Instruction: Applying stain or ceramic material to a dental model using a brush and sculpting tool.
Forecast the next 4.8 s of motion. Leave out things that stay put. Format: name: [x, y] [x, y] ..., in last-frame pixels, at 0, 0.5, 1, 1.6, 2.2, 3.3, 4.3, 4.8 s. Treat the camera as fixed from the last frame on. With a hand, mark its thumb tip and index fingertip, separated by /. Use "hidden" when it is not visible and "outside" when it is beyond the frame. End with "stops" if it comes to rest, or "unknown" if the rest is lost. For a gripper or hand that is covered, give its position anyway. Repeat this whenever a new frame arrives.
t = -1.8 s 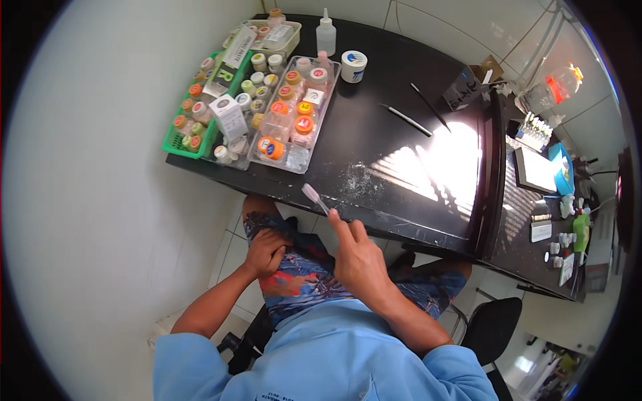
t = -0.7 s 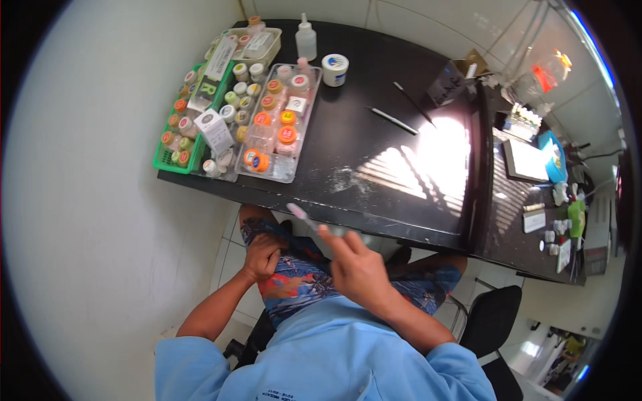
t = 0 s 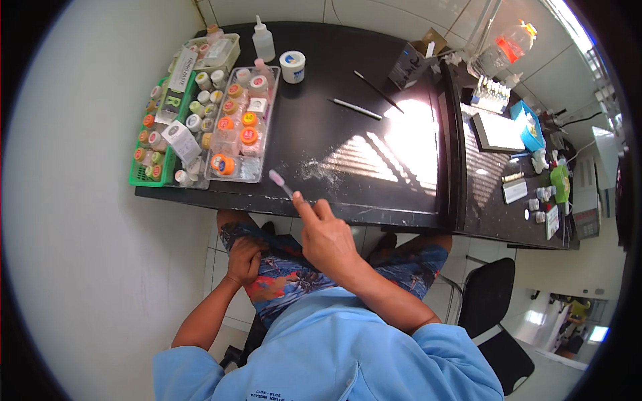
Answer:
red-handled toothbrush: [290, 193] [278, 182] [299, 192] [307, 213] [275, 193] [408, 192] [238, 226] [390, 222]
left hand: [259, 254]/[264, 249] [260, 252]/[266, 247] [265, 250]/[270, 245] [259, 252]/[264, 246] [261, 252]/[267, 246] [331, 234]/[339, 232] [242, 232]/[258, 241] [381, 230]/[377, 248]
right hand: [312, 227]/[302, 195] [298, 222]/[291, 185] [318, 230]/[318, 194] [322, 252]/[316, 217] [296, 226]/[291, 198] [405, 224]/[407, 202] [322, 271]/[315, 244] [365, 285]/[363, 273]

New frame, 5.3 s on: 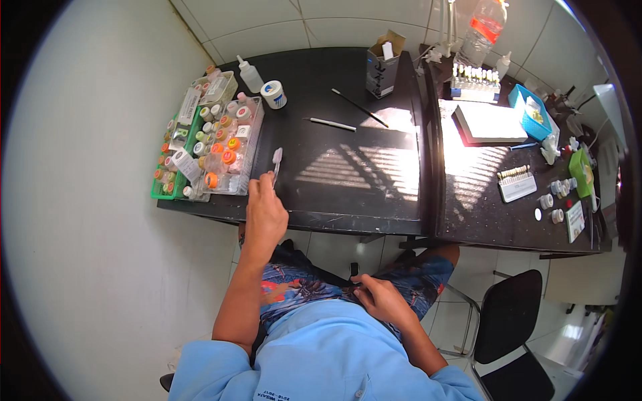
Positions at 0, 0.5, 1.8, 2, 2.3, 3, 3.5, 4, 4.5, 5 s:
red-handled toothbrush: [275, 175] [299, 168] [384, 188] [359, 203] [414, 213] [411, 188] [356, 165] [350, 168] stops
left hand: [271, 192]/[272, 174] [297, 191]/[295, 169] [367, 222]/[375, 189] [348, 233]/[356, 205] [392, 240]/[403, 214] [390, 206]/[401, 186] [331, 179]/[337, 169] [329, 185]/[333, 174] [331, 187]/[332, 176] [330, 186]/[331, 170]
right hand: [357, 291]/[356, 278] [359, 293]/[358, 282] [363, 293]/[363, 283] [362, 294]/[362, 283] [362, 295]/[361, 284] [372, 297]/[370, 287] [549, 129]/[550, 130] [525, 122]/[536, 123] [536, 117]/[540, 119] [536, 103]/[538, 107]

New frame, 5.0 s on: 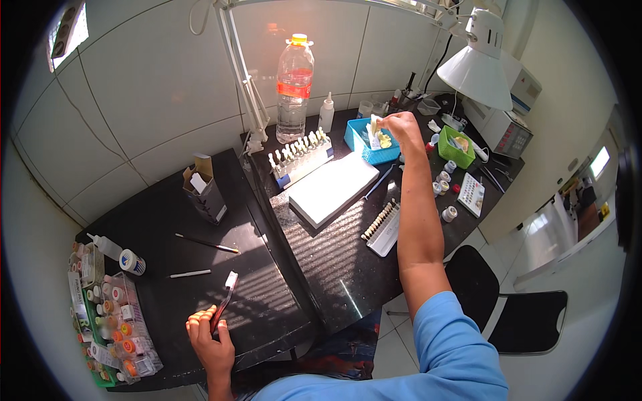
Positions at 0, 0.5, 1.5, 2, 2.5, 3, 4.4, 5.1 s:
red-handled toothbrush: [224, 302] [222, 303] [224, 301] [224, 302] [224, 301] [223, 304] [227, 314] [204, 272]
yellow dental model: [376, 125] [382, 118] [381, 114] [381, 117] [381, 115] [370, 115] [173, 330] [184, 331]
left hand: [221, 325]/[213, 312] [220, 324]/[213, 313] [220, 323]/[214, 311] [219, 323]/[214, 312] [220, 323]/[214, 312] [218, 323]/[213, 313] [184, 327]/[178, 307] [193, 331]/[192, 316]
right hand: [377, 121]/[380, 122] [381, 114]/[382, 118] [372, 120]/[375, 108] [378, 112]/[381, 108] [382, 113]/[379, 111] [369, 121]/[364, 107] [236, 312]/[224, 304] [225, 278]/[216, 275]

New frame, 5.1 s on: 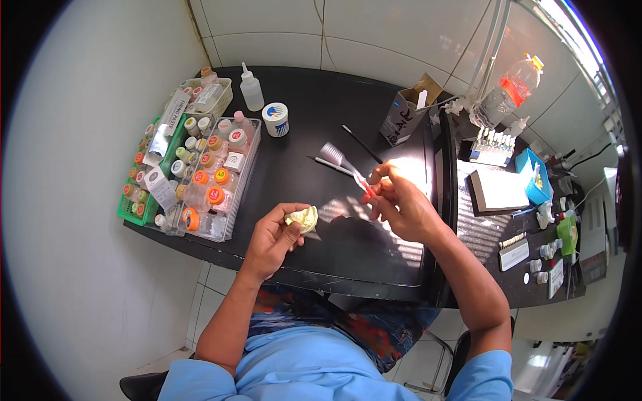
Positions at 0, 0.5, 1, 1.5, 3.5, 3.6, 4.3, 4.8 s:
red-handled toothbrush: [357, 177] [346, 214] [348, 206] [358, 201] [340, 219] [342, 219] [355, 196] [345, 202]
yellow dental model: [303, 219] [303, 226] [305, 225] [307, 226] [317, 235] [317, 235] [312, 224] [301, 218]
left hand: [302, 224]/[306, 209] [308, 230]/[304, 218] [312, 232]/[307, 219] [307, 231]/[310, 216] [321, 247]/[321, 226] [323, 247]/[322, 226] [317, 239]/[313, 217] [309, 230]/[305, 199]
right hand: [374, 196]/[367, 187] [363, 217]/[359, 208] [366, 212]/[351, 201] [380, 205]/[362, 194] [366, 213]/[349, 205] [367, 215]/[350, 208] [379, 195]/[362, 190] [362, 204]/[352, 196]

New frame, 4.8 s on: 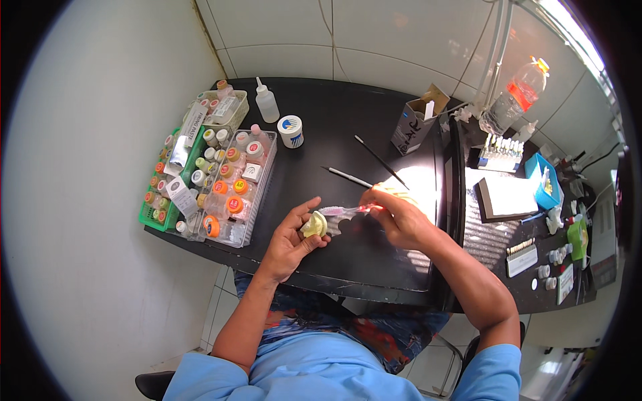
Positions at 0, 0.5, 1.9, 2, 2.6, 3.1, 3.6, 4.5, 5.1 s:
red-handled toothbrush: [357, 210] [353, 198] [359, 195] [356, 193] [354, 207] [360, 208] [367, 187] [357, 195] [358, 195]
yellow dental model: [315, 225] [325, 201] [321, 198] [323, 200] [312, 190] [313, 190] [319, 189] [337, 203] [330, 191]
left hand: [323, 236]/[319, 206] [338, 213]/[327, 193] [334, 199]/[327, 183] [335, 201]/[330, 186] [318, 193]/[312, 178] [316, 192]/[314, 179] [323, 194]/[317, 174] [339, 216]/[331, 171] [329, 198]/[331, 172]

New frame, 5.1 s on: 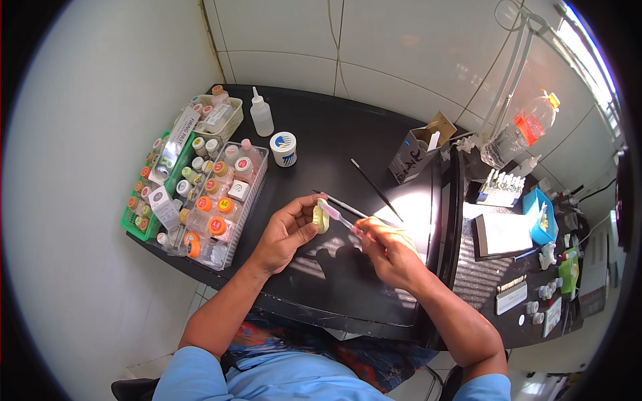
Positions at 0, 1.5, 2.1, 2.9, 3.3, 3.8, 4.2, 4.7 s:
red-handled toothbrush: [349, 225] [364, 228] stops
yellow dental model: [320, 218] [279, 262] stops
silver sculpting knife: [345, 206] [339, 195] [316, 281] [303, 281] stops
left hand: [318, 226]/[322, 197] [288, 279]/[290, 241] [295, 288]/[295, 245] [292, 282]/[291, 248] stops
right hand: [367, 236]/[360, 229] [352, 196]/[355, 194] [324, 287]/[323, 279] [307, 286]/[315, 289] [307, 287]/[314, 289] stops

